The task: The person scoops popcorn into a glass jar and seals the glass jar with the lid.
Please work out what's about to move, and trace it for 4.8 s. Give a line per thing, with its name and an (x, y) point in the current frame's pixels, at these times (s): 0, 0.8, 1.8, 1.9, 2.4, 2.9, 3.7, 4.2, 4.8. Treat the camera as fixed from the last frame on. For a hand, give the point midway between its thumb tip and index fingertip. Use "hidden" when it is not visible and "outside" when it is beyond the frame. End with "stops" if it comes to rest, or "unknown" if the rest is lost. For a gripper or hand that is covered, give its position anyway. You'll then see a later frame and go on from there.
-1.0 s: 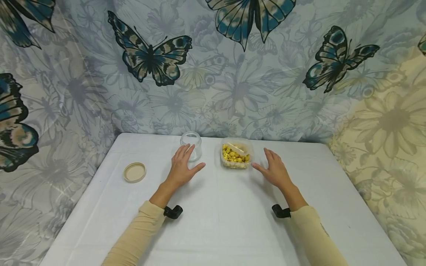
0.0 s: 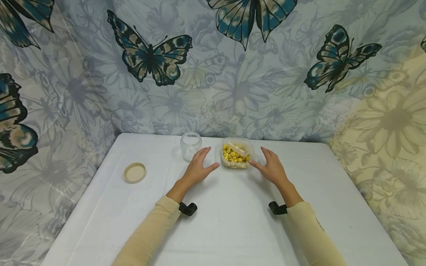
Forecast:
clear plastic scoop: (239, 150) (239, 150) (240, 150) (241, 150) (249, 147) (253, 142) (246, 151) stops
right hand: (262, 154) (261, 155) (264, 157) (263, 158) (272, 140) (268, 131) (265, 144) (267, 143) (265, 147)

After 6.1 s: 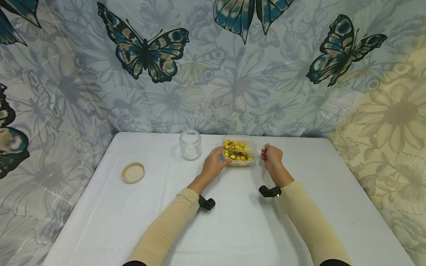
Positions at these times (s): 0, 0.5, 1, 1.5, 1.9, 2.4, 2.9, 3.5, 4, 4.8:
clear plastic scoop: (247, 149) (248, 147) (248, 146) (248, 147) (247, 146) (246, 144) (245, 141) (240, 137) (237, 135) (231, 132)
left hand: (234, 152) (234, 153) (234, 153) (234, 154) (233, 154) (232, 154) (231, 150) (228, 145) (223, 142) (211, 138)
right hand: (272, 144) (274, 144) (275, 143) (275, 142) (275, 142) (274, 140) (273, 137) (269, 133) (266, 131) (258, 128)

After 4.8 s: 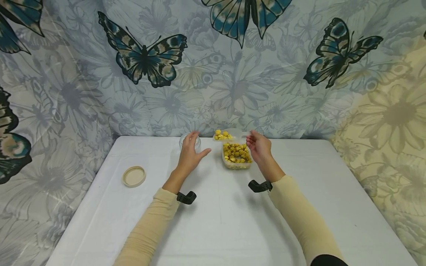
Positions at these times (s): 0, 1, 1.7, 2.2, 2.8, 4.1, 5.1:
clear plastic scoop: (230, 134) (217, 133) (213, 134) (209, 132) stops
left hand: (210, 140) (192, 141) stops
right hand: (256, 130) (244, 127) (238, 128) (234, 123) (228, 119) stops

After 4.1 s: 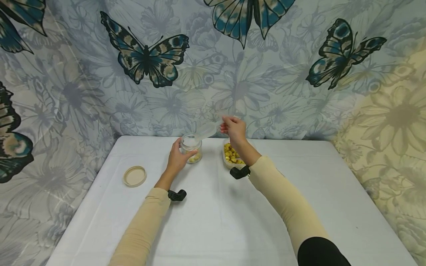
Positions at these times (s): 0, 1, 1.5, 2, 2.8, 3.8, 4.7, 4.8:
clear plastic scoop: (208, 129) (208, 131) (211, 131) (219, 131) (235, 133) (250, 139) (255, 143) (256, 143)
left hand: (194, 143) (195, 144) (194, 144) (193, 144) (201, 139) (222, 145) (230, 154) (230, 155)
right hand: (229, 117) (230, 120) (234, 120) (244, 121) (262, 125) (276, 129) (281, 133) (281, 133)

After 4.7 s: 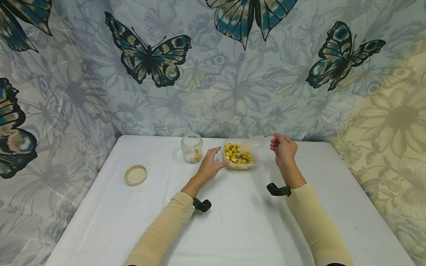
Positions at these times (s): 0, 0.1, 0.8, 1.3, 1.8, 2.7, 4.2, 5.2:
clear plastic scoop: (256, 143) (256, 143) (258, 146) (256, 147) (254, 150) (245, 156) (246, 156) (248, 153)
right hand: (281, 133) (281, 134) (280, 133) (270, 131) (265, 135) (265, 149) (269, 152) (274, 151)

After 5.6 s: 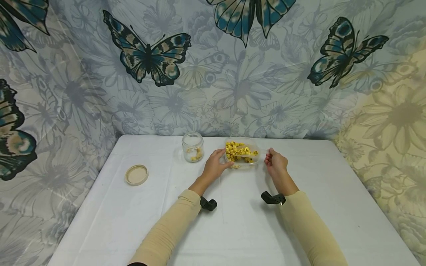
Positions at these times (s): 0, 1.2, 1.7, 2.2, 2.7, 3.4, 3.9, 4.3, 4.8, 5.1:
clear plastic scoop: (250, 151) (250, 151) (250, 150) (249, 150) (248, 149) (244, 145) (242, 141) (238, 138) (235, 135) (231, 134)
right hand: (276, 149) (277, 148) (276, 147) (275, 146) (273, 144) (271, 139) (269, 136) (266, 132) (263, 130) (258, 129)

